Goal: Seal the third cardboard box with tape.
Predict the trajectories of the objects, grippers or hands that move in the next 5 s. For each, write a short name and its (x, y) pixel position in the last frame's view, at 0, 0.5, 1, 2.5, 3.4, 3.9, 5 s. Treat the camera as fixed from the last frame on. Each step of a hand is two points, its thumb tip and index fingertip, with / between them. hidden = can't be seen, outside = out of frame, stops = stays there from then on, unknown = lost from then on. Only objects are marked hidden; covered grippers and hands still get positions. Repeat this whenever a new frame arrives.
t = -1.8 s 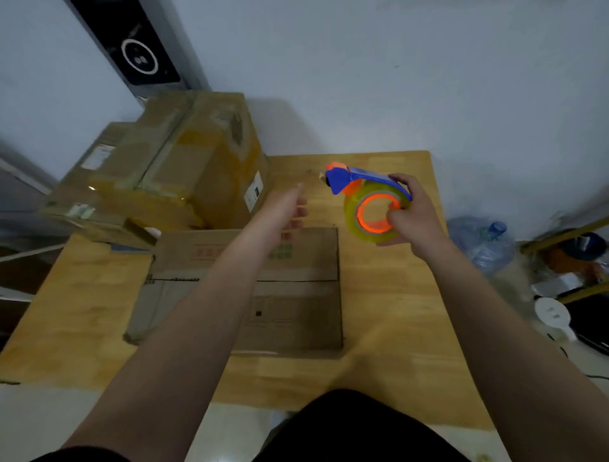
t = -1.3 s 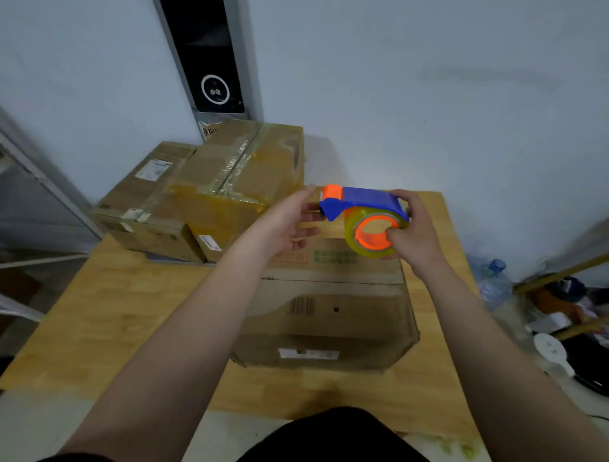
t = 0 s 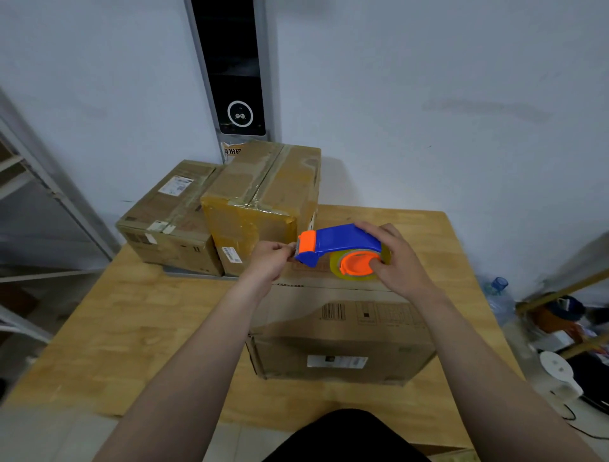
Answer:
blue and orange tape dispenser: (344, 249) (361, 261) (379, 265) (373, 277) (378, 276) (405, 268) (412, 273)
left hand: (292, 240)/(297, 253) (247, 253)/(251, 258) (213, 268)/(220, 281) (240, 273)/(247, 287) (252, 277)/(253, 285) (254, 272)/(252, 294) (320, 298)/(289, 279)
right hand: (376, 262)/(356, 222) (393, 274)/(372, 236) (413, 276)/(391, 240) (404, 288)/(386, 253) (405, 290)/(393, 251) (433, 276)/(420, 240) (440, 279)/(426, 247)

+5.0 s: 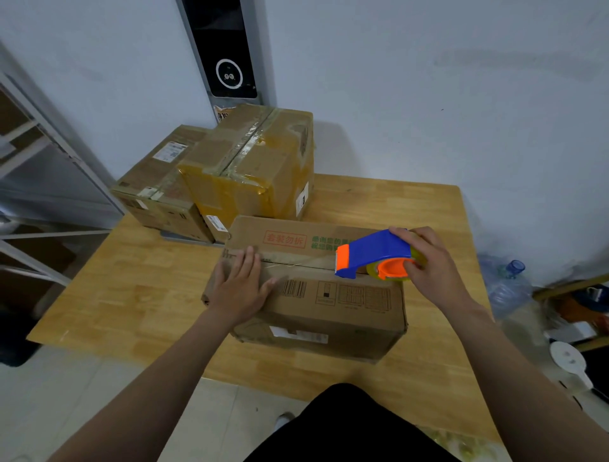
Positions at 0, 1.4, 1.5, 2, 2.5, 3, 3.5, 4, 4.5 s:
blue and orange tape dispenser: (377, 253) (372, 256) (372, 256) (356, 259) (356, 260) (363, 260) (374, 264) (425, 277) (424, 276)
left hand: (274, 273)/(255, 251) (220, 249)/(223, 263) (219, 249)/(223, 262) (219, 252)/(216, 243) (325, 293)/(304, 262) (320, 286)/(296, 257) (326, 286)/(302, 255) (326, 285)/(305, 256) (380, 308)/(354, 271)
right hand: (408, 261)/(393, 226) (402, 269)/(387, 231) (402, 267)/(387, 231) (385, 268)/(363, 235) (387, 268)/(366, 235) (396, 272)/(374, 231) (407, 277)/(391, 237) (461, 295)/(444, 250) (461, 288)/(442, 251)

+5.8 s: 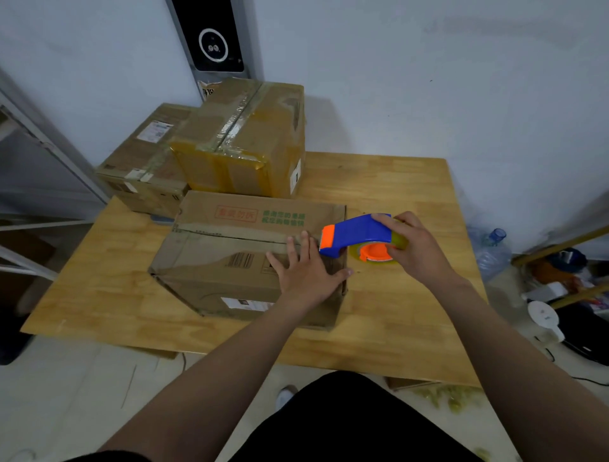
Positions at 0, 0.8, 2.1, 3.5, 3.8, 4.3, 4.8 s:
blue and orange tape dispenser: (362, 236) (383, 232) (428, 242) (404, 308) (398, 292) (387, 294) (387, 294)
left hand: (351, 268)/(310, 234) (347, 258)/(315, 233) (349, 254)/(345, 231) (343, 259)/(336, 223) (348, 268)/(332, 225) (292, 246)/(290, 225) (251, 245)/(253, 229)
right hand: (392, 251)/(374, 213) (405, 245)/(392, 210) (448, 255)/(444, 219) (417, 306)/(404, 287) (410, 289)/(401, 270) (357, 216)/(354, 211) (267, 245)/(270, 235)

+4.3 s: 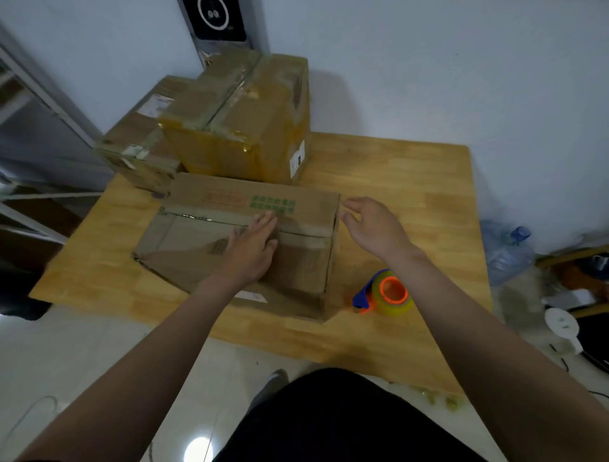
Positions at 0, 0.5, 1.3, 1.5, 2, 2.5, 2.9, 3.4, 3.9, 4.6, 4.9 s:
cardboard box with red and green print: (245, 242) (245, 242) (245, 242) (245, 242) (245, 242) (245, 242) (245, 242) (245, 242) (239, 245) (264, 284) (275, 313)
left hand: (273, 237)/(274, 214) (231, 233)/(237, 216) (188, 227)/(173, 204) (189, 225)/(173, 202) (190, 221)/(170, 201) (231, 246)/(237, 225) (205, 235)/(189, 210) (203, 226)/(175, 189) (239, 252)/(223, 227) (312, 355)/(307, 300) (264, 398)/(284, 344)
right hand: (342, 209)/(342, 203) (244, 234)/(252, 223) (293, 250)/(334, 233) (292, 251)/(315, 239) (296, 250)/(339, 228) (238, 245)/(258, 228) (284, 247)/(313, 230) (292, 242)/(330, 218) (294, 235)/(304, 229) (336, 290)/(337, 287) (312, 339)/(313, 298)

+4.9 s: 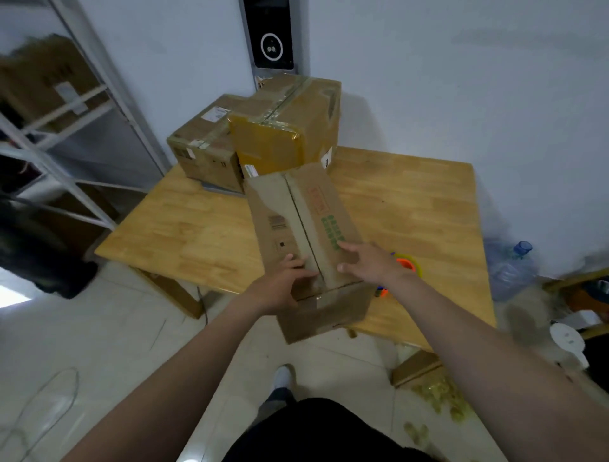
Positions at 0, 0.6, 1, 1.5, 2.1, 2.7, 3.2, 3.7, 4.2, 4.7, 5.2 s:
blue and orange tape dispenser: (401, 271) (401, 271) (401, 271) (401, 271) (396, 272) (396, 214) (382, 143) (377, 134) (372, 132) (372, 126) (368, 128)
cardboard box with red and green print: (309, 248) (344, 234) (355, 191) (372, 147) (370, 154) stops
left hand: (298, 305)/(315, 270) (305, 274)/(325, 254) (323, 221)/(338, 204) (347, 167)/(360, 154) (364, 242)/(363, 233) (353, 201)/(353, 208) (350, 115)/(358, 132) (346, 112)/(348, 125) (345, 106)/(346, 120) (331, 112)/(341, 123) (333, 124)/(337, 131)
right hand: (337, 265)/(339, 241) (359, 275)/(374, 242) (364, 219)/(384, 194) (393, 179)/(403, 164) (404, 259)/(382, 255) (408, 224)/(410, 205) (394, 157)/(401, 130) (388, 145)/(401, 125) (384, 146)/(395, 124) (389, 144)/(396, 114) (392, 148)/(386, 107)

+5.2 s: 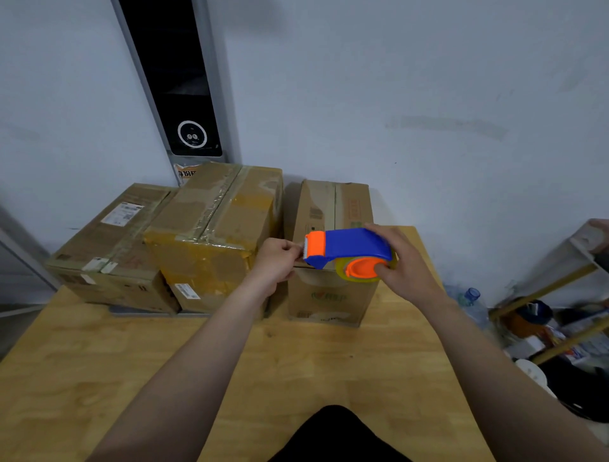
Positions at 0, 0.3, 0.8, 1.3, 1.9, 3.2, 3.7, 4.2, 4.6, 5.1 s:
blue and orange tape dispenser: (351, 252) (377, 253) (387, 260) (378, 251) (378, 245) (380, 246) (380, 245) (380, 245) (384, 243) (423, 250)
left hand: (298, 241)/(305, 249) (284, 240)/(287, 251) (276, 255)/(279, 266) (280, 259)/(283, 266) (284, 253)/(285, 256) (337, 260)/(305, 230) (310, 258)/(296, 245) (327, 258)/(304, 232) (341, 265)/(318, 234) (341, 264)/(320, 232)
right hand: (380, 268)/(366, 224) (405, 268)/(394, 228) (411, 273)/(402, 241) (396, 267)/(390, 237) (399, 263)/(388, 234) (401, 258)/(388, 234) (400, 261)/(388, 235) (398, 261)/(388, 235) (397, 263)/(386, 235) (432, 270)/(420, 239)

